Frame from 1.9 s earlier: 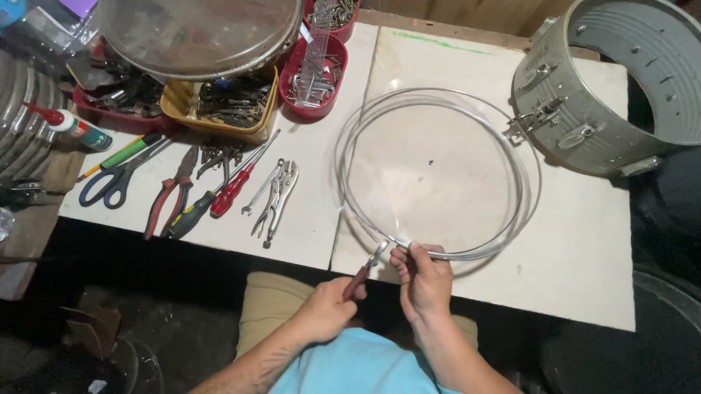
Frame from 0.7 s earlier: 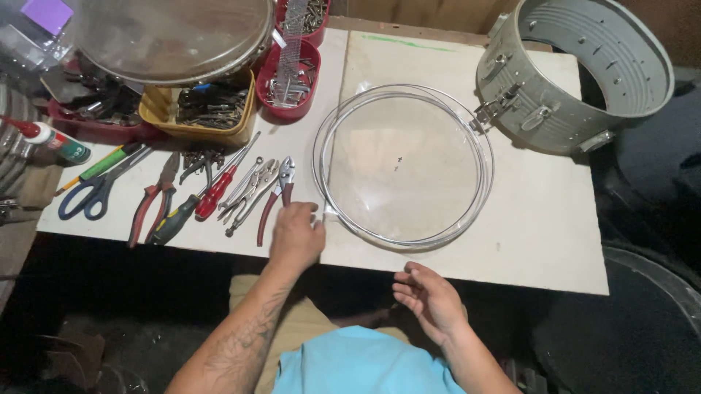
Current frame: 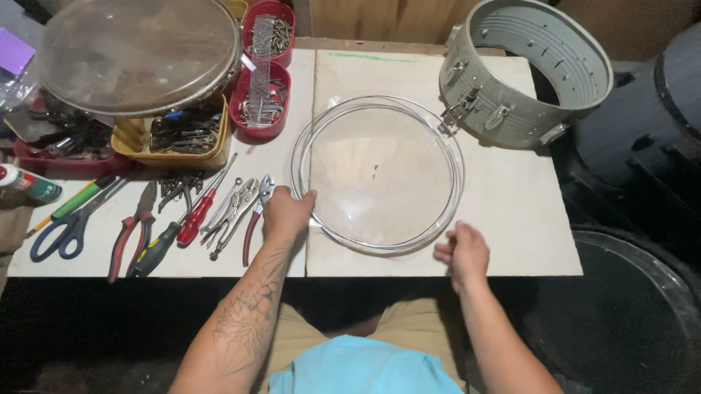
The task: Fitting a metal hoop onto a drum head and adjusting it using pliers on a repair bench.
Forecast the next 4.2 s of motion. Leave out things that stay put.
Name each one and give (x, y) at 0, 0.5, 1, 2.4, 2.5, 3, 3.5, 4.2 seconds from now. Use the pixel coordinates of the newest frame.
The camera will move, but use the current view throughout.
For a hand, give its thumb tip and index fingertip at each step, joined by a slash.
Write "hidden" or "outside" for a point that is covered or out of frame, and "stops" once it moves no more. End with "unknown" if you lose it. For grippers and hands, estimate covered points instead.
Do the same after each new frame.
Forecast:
left hand: (314, 193)/(289, 193) (312, 206)/(290, 202) (311, 207)/(291, 203) (310, 211)/(306, 222) (311, 212)/(309, 227) (342, 253)/(331, 243) (336, 240)/(327, 241) (335, 248)/(331, 241)
right hand: (459, 224)/(454, 228) (443, 191)/(445, 195) (451, 191)/(449, 195) (454, 199)/(456, 202) (454, 200)/(456, 202) (453, 199)/(456, 202) (452, 201)/(455, 204) (451, 205)/(455, 209)

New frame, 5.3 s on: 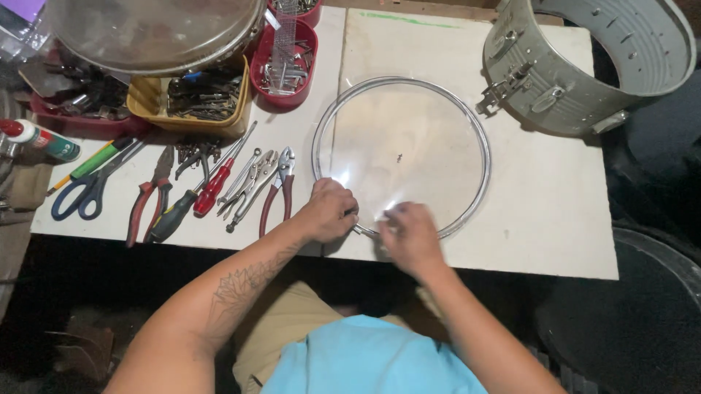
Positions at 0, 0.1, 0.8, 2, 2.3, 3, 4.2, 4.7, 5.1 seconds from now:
thin metal hoop: (401, 158) (401, 160) (402, 156) (391, 137) (392, 138) (392, 137) (392, 140) stops
clear plastic drum head: (400, 159) (400, 160) (400, 159) (392, 147) (393, 147) (391, 146) stops
left hand: (357, 221)/(352, 219) (357, 222)/(353, 219) (356, 222)/(355, 219) (369, 228)/(360, 226) (370, 229)/(359, 227) (307, 202)/(298, 198) (349, 230)/(343, 230) (362, 213)/(361, 229) (356, 214)/(356, 228)
right hand: (382, 225)/(385, 218) (360, 228)/(367, 221) (359, 230)/(364, 229) (392, 254)/(394, 251) (374, 234)/(379, 225) (367, 225)/(376, 228) (369, 222)/(374, 225) (372, 220)/(376, 225) (401, 247)/(403, 248)

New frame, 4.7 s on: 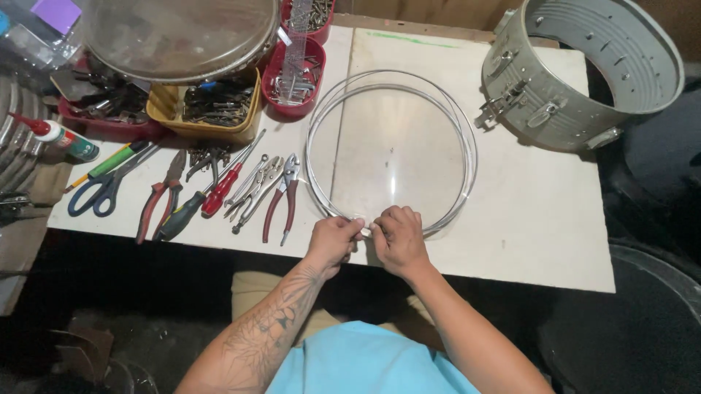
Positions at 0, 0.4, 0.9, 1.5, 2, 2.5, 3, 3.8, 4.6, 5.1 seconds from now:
right hand: (373, 225)/(377, 230) (400, 252)/(402, 253) (370, 243)/(373, 239) (380, 239)/(382, 236) (393, 230)/(389, 235) (393, 228)/(390, 235) (390, 231)/(390, 234) (390, 231)/(390, 232) (389, 229)/(387, 232) (387, 232)/(385, 237)

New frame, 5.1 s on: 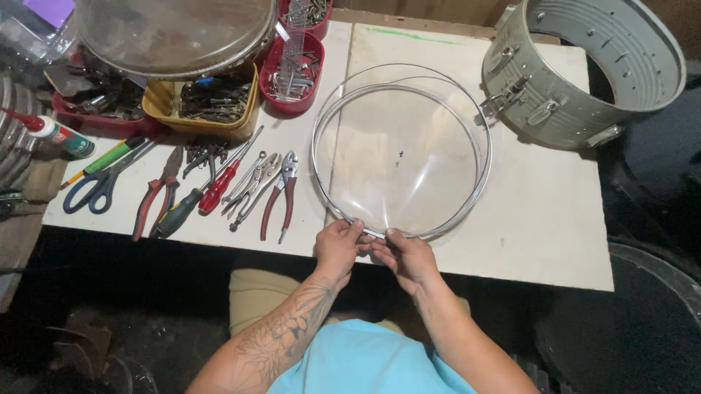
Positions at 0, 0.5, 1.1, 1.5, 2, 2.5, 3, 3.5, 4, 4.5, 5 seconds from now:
left hand: (360, 221)/(359, 223) (360, 224)/(358, 225) (359, 226)/(357, 223) (364, 233)/(360, 224) (365, 228)/(361, 225) (363, 226)/(361, 225) (361, 225)/(355, 225) (338, 222)/(337, 222) (322, 189)/(315, 197) (395, 178)/(387, 148) (351, 132)/(336, 116)

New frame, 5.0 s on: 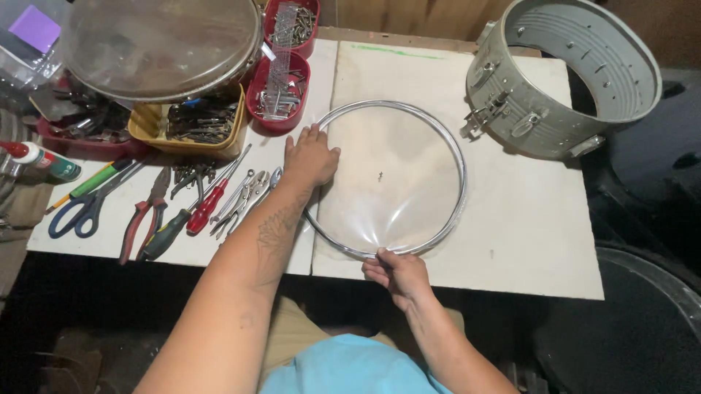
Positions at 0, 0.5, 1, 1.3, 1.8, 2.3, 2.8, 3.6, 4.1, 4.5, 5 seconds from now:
left hand: (338, 149)/(323, 133) (341, 174)/(335, 159) (354, 262)/(354, 259) (355, 256)/(353, 253) (361, 259)/(355, 250) (349, 256)/(321, 243) (340, 251)/(339, 244) (341, 244)/(333, 246) (342, 242)/(330, 246) (341, 240)/(334, 243) (351, 245)/(316, 236)

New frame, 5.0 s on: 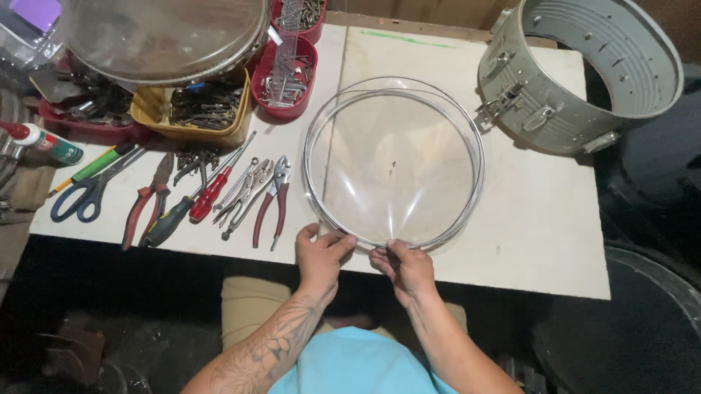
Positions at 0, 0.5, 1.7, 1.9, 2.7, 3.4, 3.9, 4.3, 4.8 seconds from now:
thin metal hoop: (394, 162) (391, 163) (399, 160) (403, 162) (405, 165) stops
left hand: (357, 237)/(321, 227) (365, 241)/(355, 235) (364, 231)/(358, 230) (365, 233)/(359, 232) (365, 236)/(359, 235) (369, 240)/(363, 239) (370, 238)/(364, 237) (367, 237)/(359, 235) (371, 236)/(370, 239)
right hand: (388, 241)/(386, 245) (383, 242)/(382, 245) (394, 236)/(385, 243) (386, 239)/(387, 244) (374, 244)/(383, 243) (374, 247)/(387, 246) (382, 240)/(389, 244) stops

